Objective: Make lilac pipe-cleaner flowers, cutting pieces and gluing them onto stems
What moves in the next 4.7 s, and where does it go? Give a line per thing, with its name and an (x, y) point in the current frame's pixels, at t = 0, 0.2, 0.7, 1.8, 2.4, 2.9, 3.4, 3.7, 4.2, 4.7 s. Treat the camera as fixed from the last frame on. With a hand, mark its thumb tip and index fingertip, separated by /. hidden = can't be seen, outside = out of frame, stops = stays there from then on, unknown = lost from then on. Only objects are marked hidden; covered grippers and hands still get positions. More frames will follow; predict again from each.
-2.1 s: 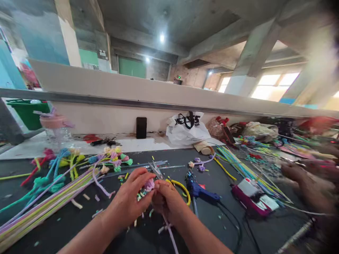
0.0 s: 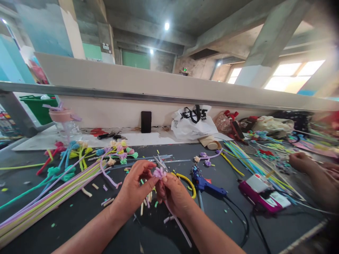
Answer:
left hand: (155, 177)/(155, 168) (154, 176)/(155, 168) (149, 180)/(158, 175) (149, 181)/(157, 181) (160, 180)/(166, 174) (159, 180)/(164, 175) (157, 178)/(162, 174) (152, 179)/(158, 180) (157, 183)/(159, 189) (156, 182)/(157, 188)
right hand: (163, 177)/(162, 189) (162, 175)/(161, 186) (158, 177)/(157, 187) (158, 179)/(156, 187) (161, 181)/(159, 187) (158, 183)/(155, 187) (156, 192)/(149, 185) (171, 178)/(167, 176) (167, 181)/(162, 177) (164, 182)/(160, 178)

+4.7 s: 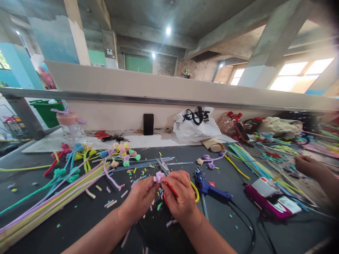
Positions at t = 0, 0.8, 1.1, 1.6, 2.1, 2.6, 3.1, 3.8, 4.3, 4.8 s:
lilac pipe-cleaner flower with stem: (159, 178) (161, 180) (161, 182) (167, 208) (168, 205) (161, 188) (150, 179) (161, 188) (145, 160) (131, 156)
left hand: (158, 184)/(160, 190) (159, 187)/(162, 192) (157, 187)/(158, 195) (164, 213)/(160, 224) (163, 205)/(156, 217) (160, 194)/(158, 205) (144, 186)/(142, 193) (152, 193)/(155, 198) (144, 168)/(142, 178) (134, 161)/(133, 165)
right hand: (166, 184)/(162, 180) (168, 182)/(166, 185) (174, 183)/(171, 181) (172, 188)/(158, 200) (175, 187)/(161, 202) (179, 170)/(171, 174) (168, 176)/(164, 179) (173, 171)/(169, 171) (170, 172)/(167, 173) (168, 177)/(165, 178)

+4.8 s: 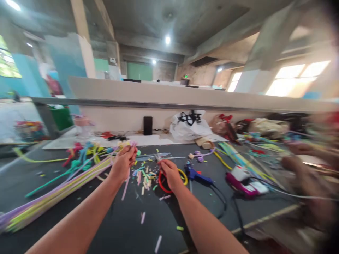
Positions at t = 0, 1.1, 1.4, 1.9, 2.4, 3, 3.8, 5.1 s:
lilac pipe-cleaner flower with stem: (133, 145) (116, 151) (121, 154) (148, 170) (155, 181) (152, 172) (161, 180) (165, 182)
blue hot glue gun: (198, 177) (198, 177) (198, 177) (198, 177) (198, 177) (198, 177) (209, 190) (190, 196)
short lilac pipe-cleaner piece: hidden hidden hidden (152, 161) (160, 163) hidden hidden hidden
left hand: (135, 148)/(135, 152) (116, 156)/(117, 159) (119, 160)/(120, 165) (141, 173)/(140, 180) (143, 178)/(148, 181) (141, 175)/(148, 176) (148, 181)/(156, 184) (152, 186)/(158, 187)
right hand: (160, 163)/(159, 164) (128, 179)/(125, 179) (138, 171)/(136, 173) (153, 163)/(153, 160) (163, 163)/(162, 165) (186, 167)/(179, 157) (200, 194)/(201, 186) (190, 204)/(195, 205)

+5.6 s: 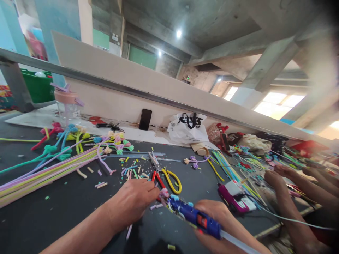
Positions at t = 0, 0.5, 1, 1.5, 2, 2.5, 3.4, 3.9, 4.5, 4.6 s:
lilac pipe-cleaner flower with stem: (164, 193) (164, 194) (161, 194) (152, 177) (147, 170) (141, 161) (137, 155) (157, 185) (159, 193) (158, 194)
blue hot glue gun: (195, 215) (196, 215) (206, 192) (190, 175) (191, 177) stops
left hand: (148, 197)/(155, 199) (147, 195)/(154, 199) (146, 194)/(153, 197) (138, 180)/(141, 182) (134, 174)/(137, 177) (129, 167)/(132, 169) (127, 161)/(128, 164) (144, 185)/(148, 188) (144, 194)/(147, 197) (144, 194)/(146, 197)
right hand: (199, 228)/(204, 232) (199, 227)/(204, 232) (199, 196)/(202, 200) (197, 181)/(189, 168) (166, 204)/(160, 205) (156, 188)/(151, 188) unknown

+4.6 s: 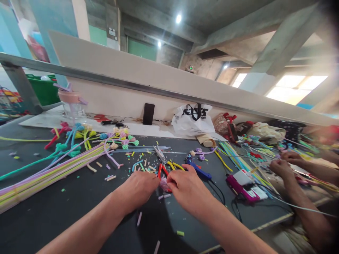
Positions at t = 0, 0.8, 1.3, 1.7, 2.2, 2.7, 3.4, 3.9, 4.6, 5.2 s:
lilac pipe-cleaner flower with stem: (165, 185) (163, 189) (171, 186) (168, 179) (165, 178) (156, 162) (159, 167) (159, 167) (148, 158) (151, 160)
left hand: (151, 186)/(153, 189) (150, 190)/(154, 193) (163, 191)/(160, 197) (163, 180)/(158, 194) (159, 184)/(156, 188) (153, 165)/(152, 175) (153, 174)/(153, 177) (154, 174)/(153, 178) (144, 162)/(142, 172) (145, 162)/(141, 171)
right hand: (171, 182)/(169, 188) (169, 186)/(169, 192) (187, 172)/(184, 174) (181, 175)/(172, 171) (179, 181)/(171, 171) (163, 151)/(163, 150) (161, 166)/(159, 161) (160, 167)/(159, 163) (159, 162)/(158, 161) (160, 163)/(157, 156)

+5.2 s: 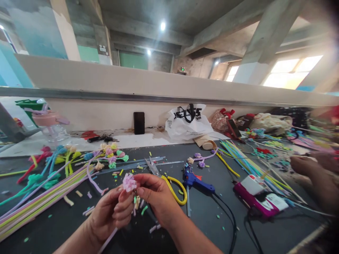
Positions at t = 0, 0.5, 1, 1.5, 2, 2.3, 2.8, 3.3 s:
lilac pipe-cleaner flower with stem: (129, 183) (151, 161) (156, 183) (157, 186) (157, 184) (154, 176) (130, 154) (118, 163)
left hand: (121, 189)/(116, 202) (147, 169)/(141, 179) (145, 187)/(143, 192) (145, 188)/(144, 191) (143, 188)/(142, 191) (145, 180)/(140, 189) (130, 157)/(131, 163) (116, 167)/(117, 174)
right hand: (137, 190)/(135, 179) (157, 172)/(157, 160) (161, 180)/(160, 178) (157, 181)/(159, 182) (153, 179)/(158, 182) (160, 169)/(160, 168) (162, 163)/(162, 154) (155, 170)/(155, 158)

